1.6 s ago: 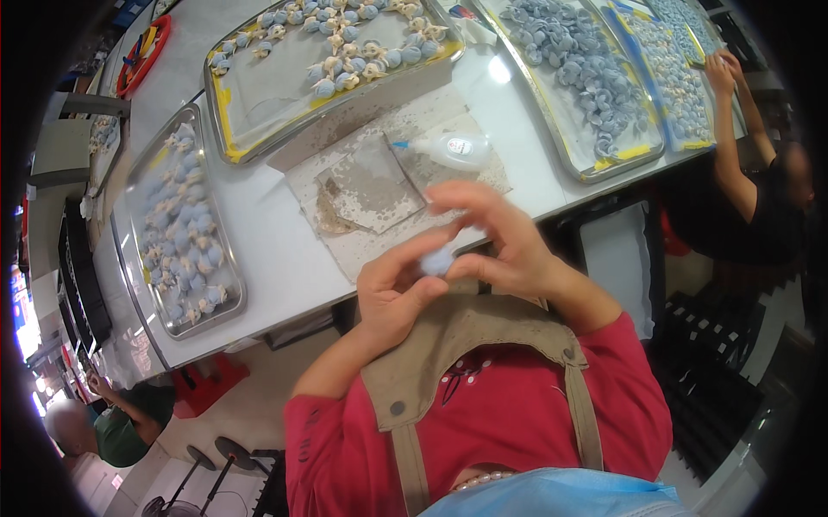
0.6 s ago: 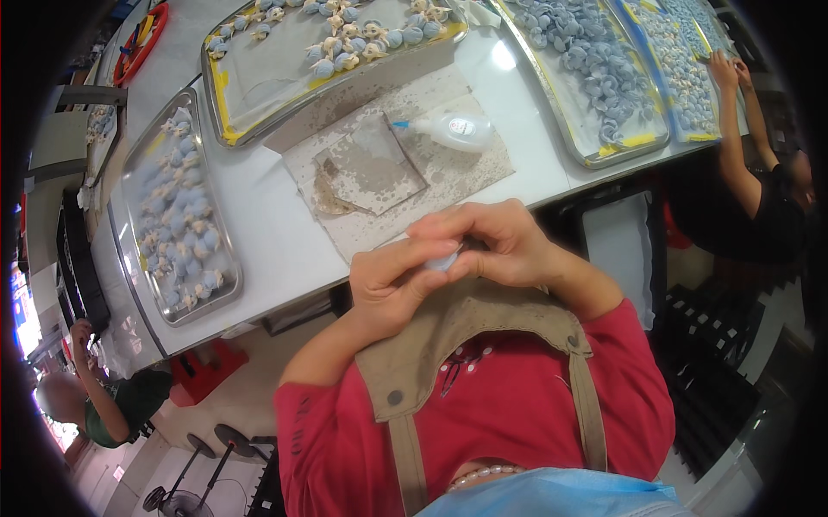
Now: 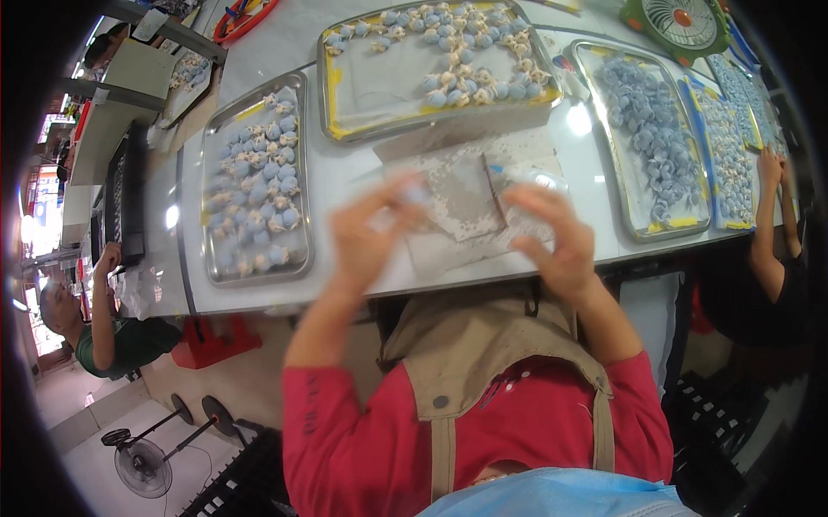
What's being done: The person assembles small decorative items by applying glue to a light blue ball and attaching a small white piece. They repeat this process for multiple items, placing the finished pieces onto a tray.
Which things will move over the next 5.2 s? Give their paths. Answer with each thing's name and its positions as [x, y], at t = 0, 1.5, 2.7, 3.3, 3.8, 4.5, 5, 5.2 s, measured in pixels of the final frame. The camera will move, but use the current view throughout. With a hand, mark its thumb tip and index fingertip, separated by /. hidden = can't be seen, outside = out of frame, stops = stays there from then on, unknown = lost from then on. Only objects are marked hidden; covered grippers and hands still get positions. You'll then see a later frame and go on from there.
clear glue bottle with blue nozzle: [533, 185] [570, 266] [564, 269] [546, 200] [540, 204] stops
light blue doll head: hidden [480, 257] [483, 257] [476, 257] [493, 256] [506, 260] stops
small light blue cap piece: hidden hidden hidden hidden hidden [517, 288] [498, 265] [501, 266]
left hand: [410, 207]/[407, 181] [488, 273]/[483, 240] [486, 269]/[480, 240] [486, 270]/[479, 236] [496, 270]/[490, 237] [508, 286]/[506, 243] [502, 278]/[498, 238] [504, 281]/[503, 243]
right hand: [516, 238]/[519, 201] [559, 276]/[582, 253] [549, 276]/[574, 258] [542, 206]/[556, 194] [655, 223]/[658, 220] [534, 288]/[527, 282] [517, 277]/[520, 263] [520, 276]/[522, 264]

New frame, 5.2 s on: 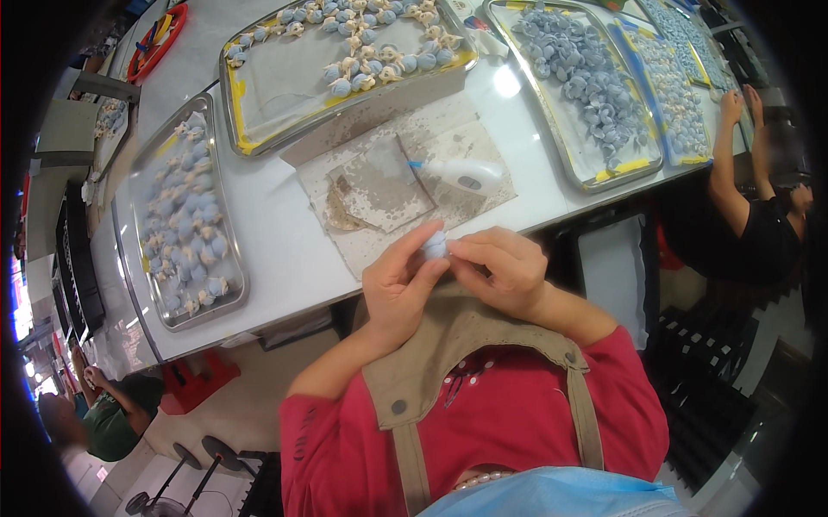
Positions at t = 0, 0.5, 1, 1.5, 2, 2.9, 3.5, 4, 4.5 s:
clear glue bottle with blue nozzle: [468, 174] [468, 174] [468, 174] [468, 174] [468, 174] [475, 162] [482, 174] [510, 244] [503, 248]
light blue doll head: [433, 244] [437, 248] [445, 257] [449, 272] [445, 270] hidden hidden hidden hidden
small light blue cap piece: [436, 249] [438, 251] [445, 259] [449, 275] [445, 272] hidden hidden hidden hidden
left hand: [443, 264]/[434, 225] [441, 262]/[436, 233] [444, 272]/[445, 236] [447, 289]/[453, 258] [440, 283]/[447, 252] [334, 83]/[340, 57] [413, 247]/[415, 219] [430, 259]/[417, 222] [431, 262]/[417, 226]
right hand: [460, 256]/[457, 243] [463, 262]/[458, 248] [452, 263]/[439, 220] [455, 290]/[435, 250] [444, 287]/[427, 247] [488, 164]/[489, 142] [479, 193]/[493, 170] [494, 255]/[520, 226] [485, 257]/[513, 232]

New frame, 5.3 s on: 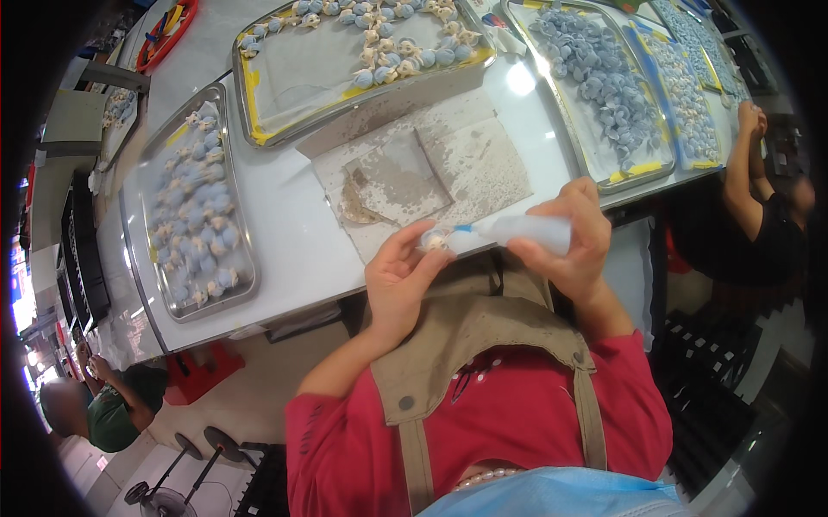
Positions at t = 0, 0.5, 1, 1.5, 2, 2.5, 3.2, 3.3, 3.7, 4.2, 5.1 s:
clear glue bottle with blue nozzle: [528, 233] [493, 164] [488, 145] stops
light blue doll head: [433, 240] [436, 236] [451, 238] [460, 237] [454, 243] [456, 247] [448, 240] [455, 244] [458, 248] [468, 262] [464, 271]
small light blue cap piece: hidden hidden [626, 166] [486, 249] [457, 247] [458, 249] [452, 243] [456, 246] [459, 251] [468, 264] [464, 273]
left hand: [439, 253]/[430, 222] [440, 251]/[429, 215] [456, 252]/[447, 216] [469, 266]/[455, 215] [461, 262]/[454, 223] [460, 260]/[458, 233] [455, 256]/[450, 219] [457, 258]/[453, 220] [456, 266]/[455, 229] [468, 279]/[468, 244] [461, 288]/[469, 260]
right hand: [513, 235]/[538, 215] [521, 158]/[531, 150] [622, 171]/[631, 155] [499, 249]/[495, 228] [479, 257]/[483, 248] [482, 255]/[487, 252] [472, 253]/[478, 238] [474, 253]/[475, 217] [466, 265]/[446, 218] [475, 271]/[454, 231] [466, 290]/[448, 249]

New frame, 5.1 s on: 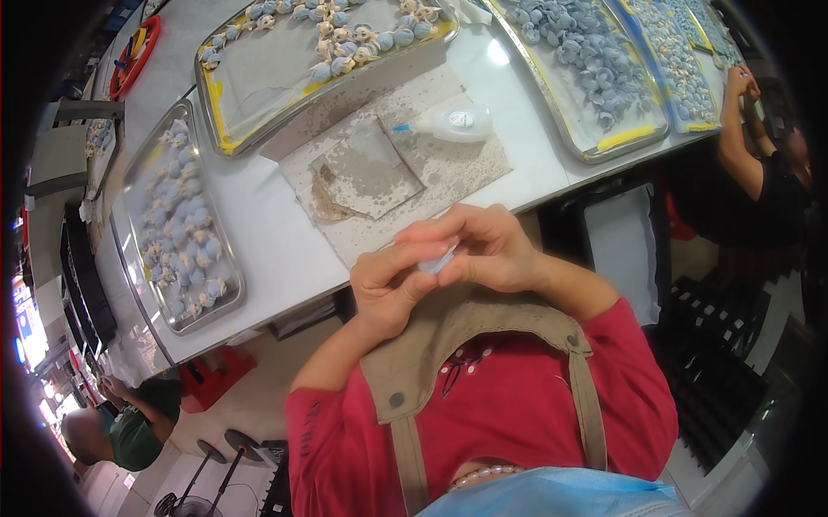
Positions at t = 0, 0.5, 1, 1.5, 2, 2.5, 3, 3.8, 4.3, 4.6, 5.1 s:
clear glue bottle with blue nozzle: [455, 123] [455, 123] [455, 123] [454, 120] [457, 123] [458, 132] [458, 129] [464, 138] [521, 217] [506, 236] [498, 232]
light blue doll head: hidden hidden hidden hidden hidden hidden hidden [410, 204] [413, 228] stops
handful of blue and cream doll heads: [229, 37] [229, 37] [229, 37] [229, 37] [237, 28] [277, 55] [282, 80] [260, 105] stops
left hand: [433, 280]/[441, 249] [419, 277]/[429, 237] [436, 274]/[435, 234] [202, 191]/[186, 178] [243, 21]/[227, 20] [290, 61]/[287, 52] [289, 75]/[283, 58] [415, 216]/[408, 179] [425, 245]/[413, 208] stops
right hand: [441, 282]/[418, 240] [436, 278]/[405, 229] [446, 263]/[409, 224] [485, 132]/[477, 108] [489, 119]/[482, 103] [481, 124]/[474, 112] [486, 118]/[477, 109] [470, 155]/[480, 127] [511, 234]/[530, 195] [488, 247]/[517, 216] [478, 242]/[509, 213]

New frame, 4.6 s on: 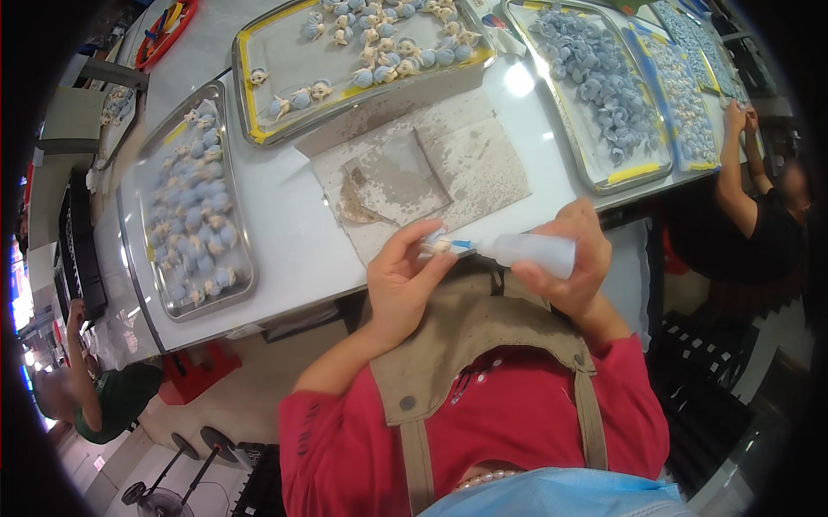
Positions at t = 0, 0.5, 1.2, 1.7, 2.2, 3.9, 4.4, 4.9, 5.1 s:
clear glue bottle with blue nozzle: [530, 252] [524, 247] [527, 238] [490, 169] [481, 156] stops
light blue doll head: [436, 242] [432, 240] [437, 238] [435, 239] [446, 236] [456, 224] [455, 230] [464, 236] [463, 238]
left hand: [450, 259]/[438, 221] [448, 257]/[438, 220] [444, 251]/[435, 218] [439, 252]/[432, 218] [451, 250]/[444, 217] [463, 243]/[458, 202] [462, 250]/[456, 212] [460, 254]/[459, 216] [462, 258]/[459, 221]
right hand: [511, 261]/[541, 234] [504, 255]/[535, 231] [510, 245]/[538, 226] [501, 162]/[502, 158] [591, 101]/[594, 100] [480, 238]/[479, 220] [482, 247]/[479, 232] [470, 249]/[454, 203] [468, 253]/[450, 214]

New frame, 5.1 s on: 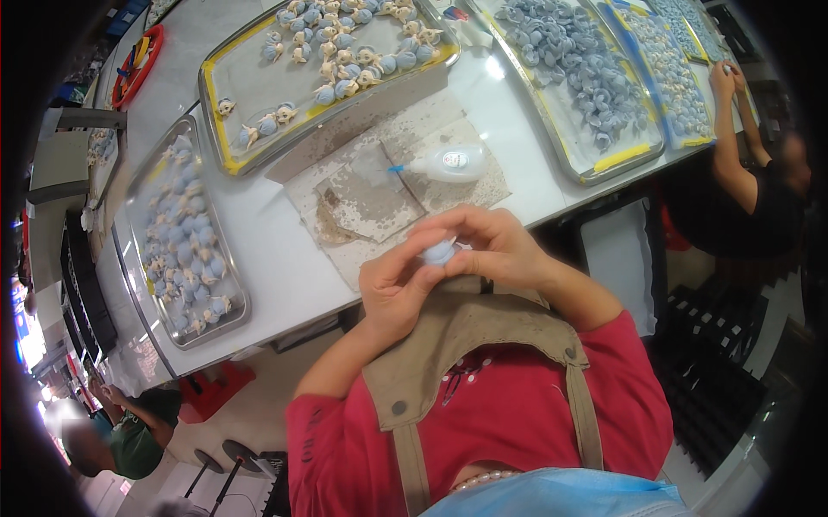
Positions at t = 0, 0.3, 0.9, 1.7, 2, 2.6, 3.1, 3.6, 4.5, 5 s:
light blue doll head: [439, 251] [438, 251] [427, 230] [430, 245] [428, 238] [425, 245] [433, 239] stops
small light blue cap piece: [439, 253] [438, 253] [427, 232] [428, 237] [428, 239] stops
crumpled white tissue: [474, 34] [474, 34] [472, 35] [422, 226] [449, 201] [430, 242] [461, 224] [457, 230] [440, 239] [443, 236]
left hand: [438, 271]/[434, 233] [438, 269]/[436, 233] [432, 250]/[417, 205] [437, 254]/[424, 229] [433, 257]/[420, 226] [434, 256]/[423, 224] [426, 251]/[422, 219] [417, 239]/[424, 205] [426, 248]/[432, 220] [427, 249]/[432, 217]
right hand: [445, 265]/[423, 227] [443, 265]/[425, 231] [482, 69]/[477, 57] [450, 238]/[447, 227] [468, 210]/[468, 206] [452, 258]/[449, 248] [472, 222]/[464, 216] [463, 231]/[455, 223] [451, 250]/[449, 243] [455, 247]/[455, 242]

